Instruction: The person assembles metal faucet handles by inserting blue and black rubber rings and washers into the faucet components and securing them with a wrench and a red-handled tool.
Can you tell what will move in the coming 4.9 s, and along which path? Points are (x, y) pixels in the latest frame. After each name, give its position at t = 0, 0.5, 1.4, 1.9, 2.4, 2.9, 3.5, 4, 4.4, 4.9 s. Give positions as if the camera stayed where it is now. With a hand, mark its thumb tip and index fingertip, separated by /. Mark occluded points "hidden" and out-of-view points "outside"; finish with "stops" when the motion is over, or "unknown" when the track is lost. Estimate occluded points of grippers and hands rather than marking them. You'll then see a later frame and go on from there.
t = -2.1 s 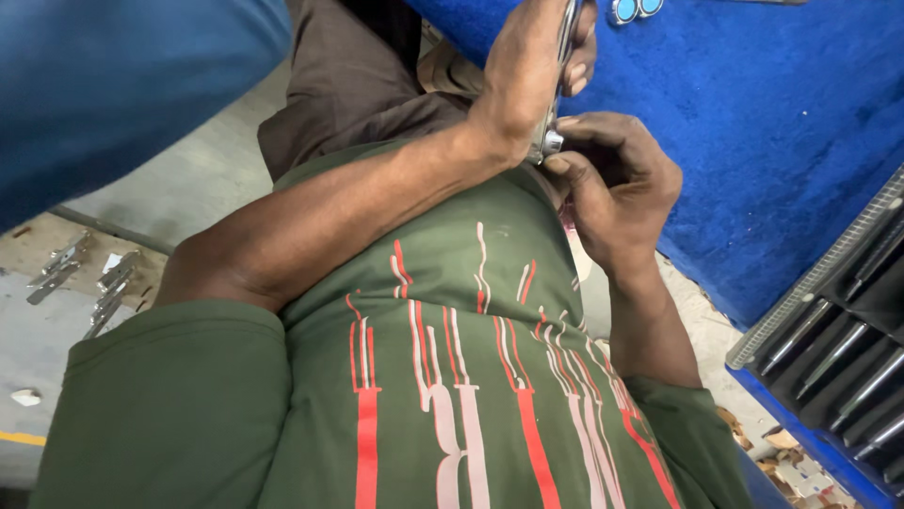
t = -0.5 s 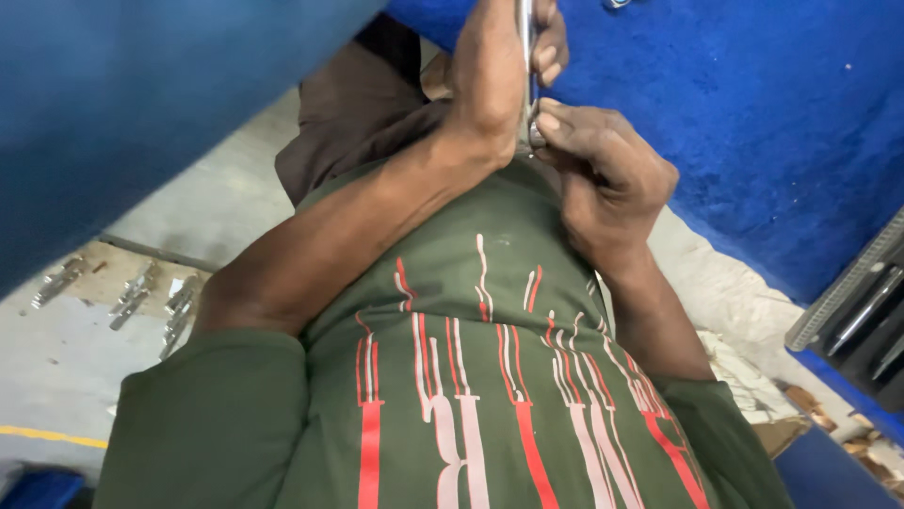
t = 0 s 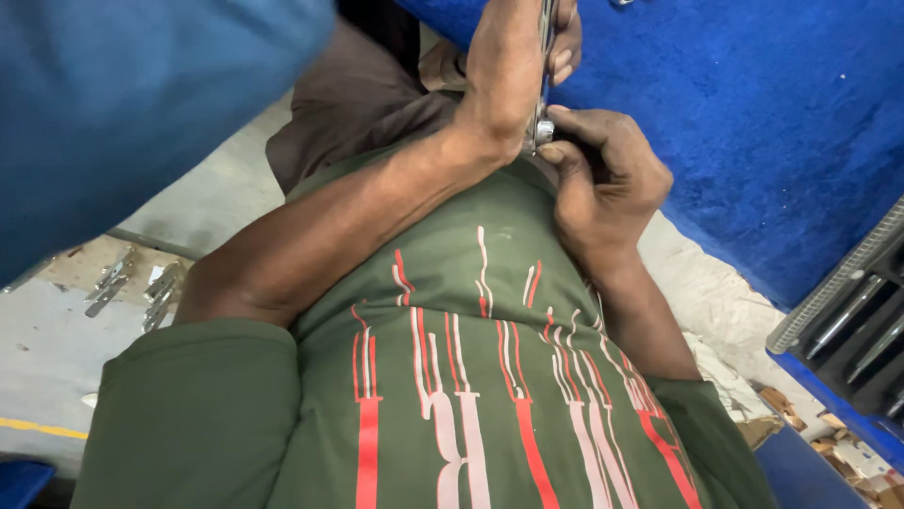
chrome L-shaped faucet: (545, 49) (560, 45) outside (706, 73) outside outside outside outside outside outside
silver open-ended wrench: hidden hidden hidden hidden hidden outside outside (588, 111) (586, 102) (614, 169)
chrome aerator cap: (544, 130) (550, 131) hidden hidden (494, 69) (438, 58) (463, 35) (506, 32) (540, 29) (554, 14)
left hand: outside/(563, 20) outside/(571, 22) outside/(607, 30) (658, 73)/(621, 65) outside outside outside outside outside outside
right hand: (557, 136)/(564, 114) (564, 117)/(567, 126) (594, 111)/(584, 131) (572, 80)/(550, 97) outside outside outside (611, 170)/(623, 117) (586, 159)/(606, 114) (610, 180)/(602, 158)

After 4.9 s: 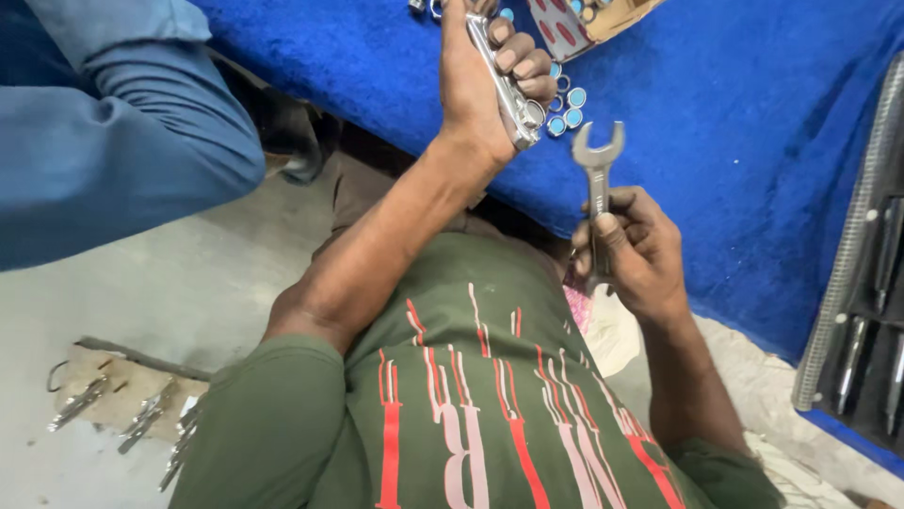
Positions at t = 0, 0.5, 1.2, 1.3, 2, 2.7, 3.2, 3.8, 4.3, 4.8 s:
chrome L-shaped faucet: (494, 68) (508, 79) (477, 69) (477, 63) (473, 80) (488, 75) (516, 108) (539, 127) (526, 134) (523, 108)
silver open-ended wrench: (599, 209) (586, 196) (487, 223) (489, 217) (771, 315) (632, 181) (610, 185) (596, 194) (574, 215) (527, 227)
chrome aerator cap: (530, 115) (544, 140) (529, 134) (534, 124) (516, 129) (522, 123) (527, 152) (538, 181) (536, 176) (541, 150)
left hand: outside/(492, 40) outside/(508, 52) (412, 16)/(482, 66) (416, 18)/(485, 65) (410, 6)/(469, 57) outside/(481, 53) (511, 26)/(523, 78) (554, 52)/(558, 101) (538, 62)/(544, 96) (496, 64)/(525, 99)
right hand: (597, 217)/(589, 204) (586, 199)/(566, 213) (505, 186)/(476, 209) (505, 186)/(478, 209) (613, 216)/(612, 204) (627, 180)/(642, 134) (601, 179)/(601, 191) (586, 187)/(592, 195) (569, 203)/(569, 235) (545, 191)/(521, 221)

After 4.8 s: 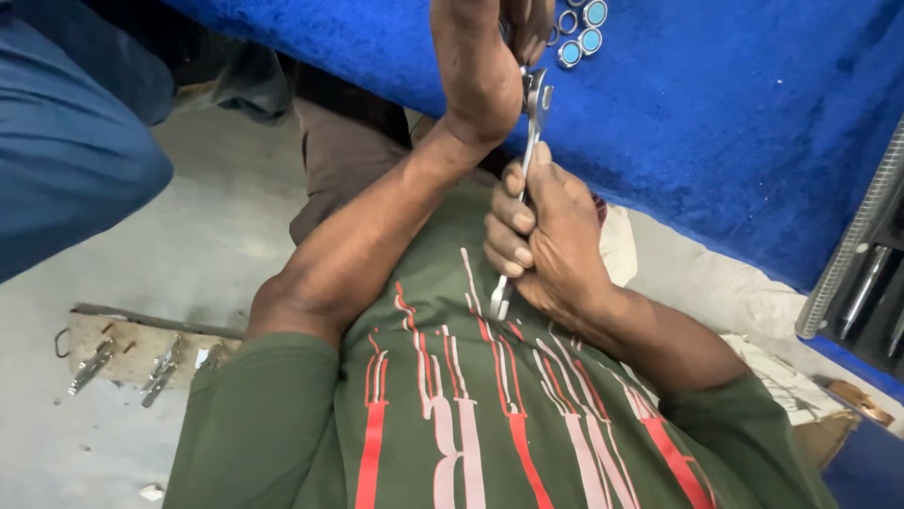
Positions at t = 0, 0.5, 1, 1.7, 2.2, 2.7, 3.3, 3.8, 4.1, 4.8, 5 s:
chrome L-shaped faucet: (517, 42) (484, 17) (477, 28) (486, 16) (529, 75) (533, 78) (536, 86) (536, 73) (530, 46) (496, 30) (488, 22)
silver open-ended wrench: (524, 191) (602, 172) (802, 175) (621, 142) (603, 139) (600, 149) (591, 163) (545, 179) (533, 185) (578, 148) (649, 148)
chrome aerator cap: (540, 96) (527, 76) (516, 89) (511, 65) (529, 137) (531, 140) (532, 141) (553, 92) (554, 87) (532, 78) (526, 75)
left hand: outside/(519, 30) outside outside outside outside/(561, 31) outside/(568, 33) outside/(571, 36) outside/(525, 27) outside/(528, 13) outside outside
right hand: (544, 147)/(516, 183) (611, 160)/(635, 106) (575, 161)/(604, 115) (618, 130)/(594, 147) (601, 136)/(609, 138) (593, 143)/(597, 153) (585, 155)/(591, 166) (563, 152)/(538, 198) (556, 151)/(526, 189) (621, 182)/(624, 140) (639, 154)/(671, 82)

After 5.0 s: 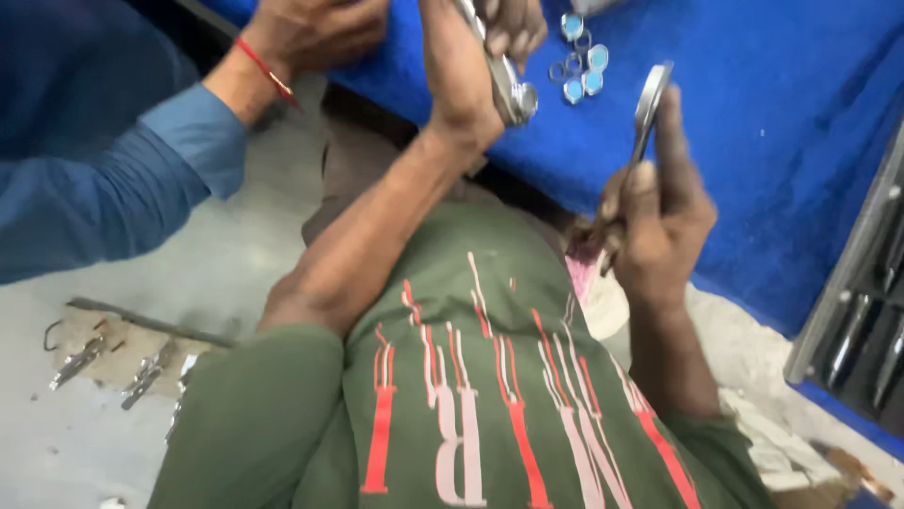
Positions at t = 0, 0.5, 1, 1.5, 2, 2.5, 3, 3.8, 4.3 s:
chrome L-shaped faucet: (492, 54) (507, 66) (499, 58) (477, 29) (475, 41) (543, 27) (487, 43) (529, 106) (537, 114)
silver open-ended wrench: (633, 167) (618, 167) (601, 199) (541, 193) (525, 200) (521, 212) (633, 189) (595, 181) (584, 194)
chrome aerator cap: (524, 100) (523, 105) (540, 103) (550, 104) (546, 110) (557, 121) (517, 102) (532, 166) (533, 172)
left hand: outside/(486, 32) outside/(512, 22) outside/(488, 22) outside/(488, 32) outside/(484, 41) (466, 49)/(501, 59) outside/(485, 10) (540, 11)/(548, 77) (556, 36)/(563, 86)
right hand: (624, 172)/(652, 110) (618, 165)/(629, 100) (597, 186)/(582, 171) (549, 169)/(523, 196) (536, 170)/(512, 203) (552, 168)/(521, 197) (647, 162)/(610, 192) (587, 177)/(590, 184) (577, 187)/(582, 207)

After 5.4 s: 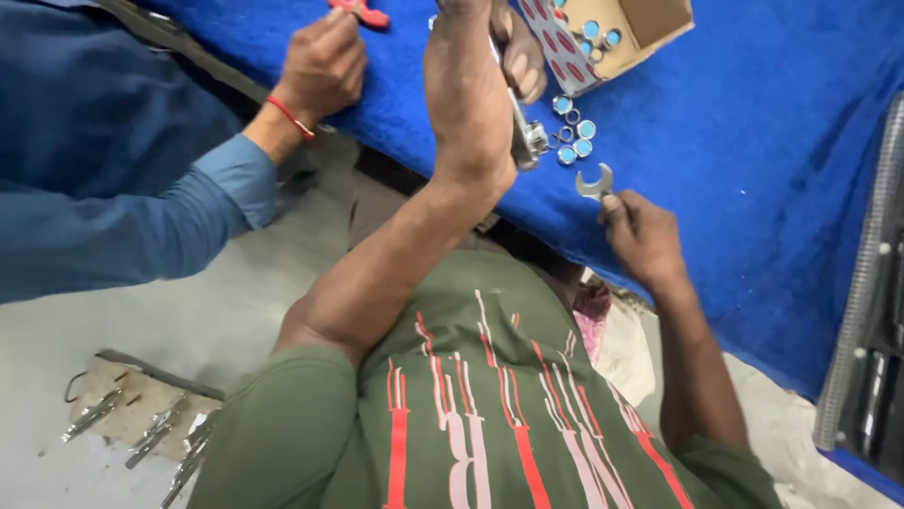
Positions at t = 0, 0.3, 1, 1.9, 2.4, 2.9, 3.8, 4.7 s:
chrome L-shaped faucet: (508, 92) (448, 56) (465, 45) (681, 188) (686, 215) (670, 223) (656, 143) (723, 170)
silver open-ended wrench: (607, 209) (572, 203) hidden hidden hidden hidden hidden hidden
chrome aerator cap: (537, 137) (488, 89) (483, 116) (572, 254) (618, 182) (598, 183) hidden hidden
left hand: outside/(496, 37) outside/(437, 20) outside/(454, 35) (633, 164)/(635, 203) (617, 208)/(633, 174) (598, 209)/(604, 161) (639, 166)/(656, 128) (644, 145)/(652, 141)
right hand: (609, 197)/(609, 212) (569, 192)/(572, 204) (524, 155)/(520, 122) (701, 200)/(737, 178) (745, 165)/(724, 172) (724, 169)/(699, 175) (697, 133)/(666, 141) (797, 40)/(737, 67)

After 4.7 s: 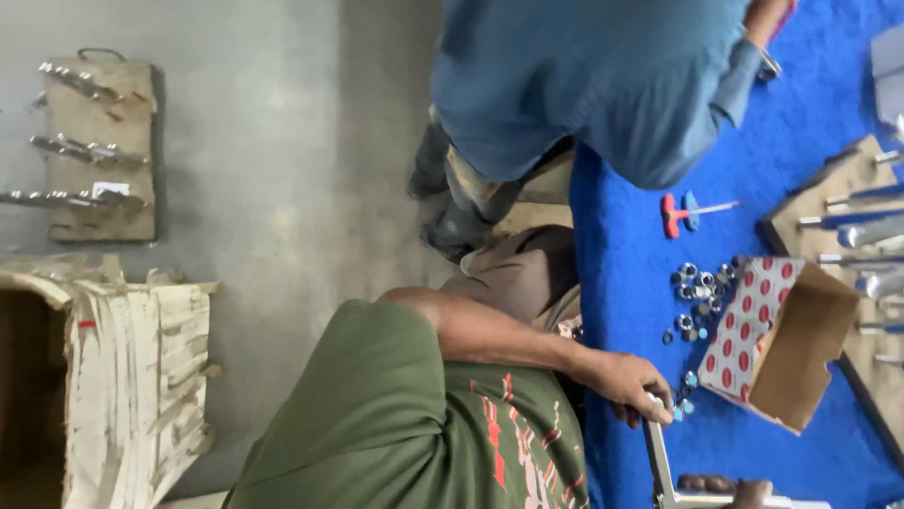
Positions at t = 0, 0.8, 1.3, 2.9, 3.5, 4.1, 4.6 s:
chrome L-shaped faucet: (671, 488) (691, 460) outside hidden hidden hidden hidden
chrome L-shaped faucet: hidden hidden hidden outside (884, 480) outside (868, 508)
chrome aerator cap: hidden (674, 358) (882, 506) hidden hidden hidden hidden
left hand: (667, 423)/(662, 425) (656, 356)/(659, 349) (663, 364)/(659, 359) (889, 491)/(891, 502) (662, 359)/(657, 353) (657, 361)/(655, 356) (652, 352)/(647, 344)
right hand: (764, 474)/(726, 449) (736, 479)/(756, 466) outside outside (853, 452)/(878, 478) (872, 491)/outside outside

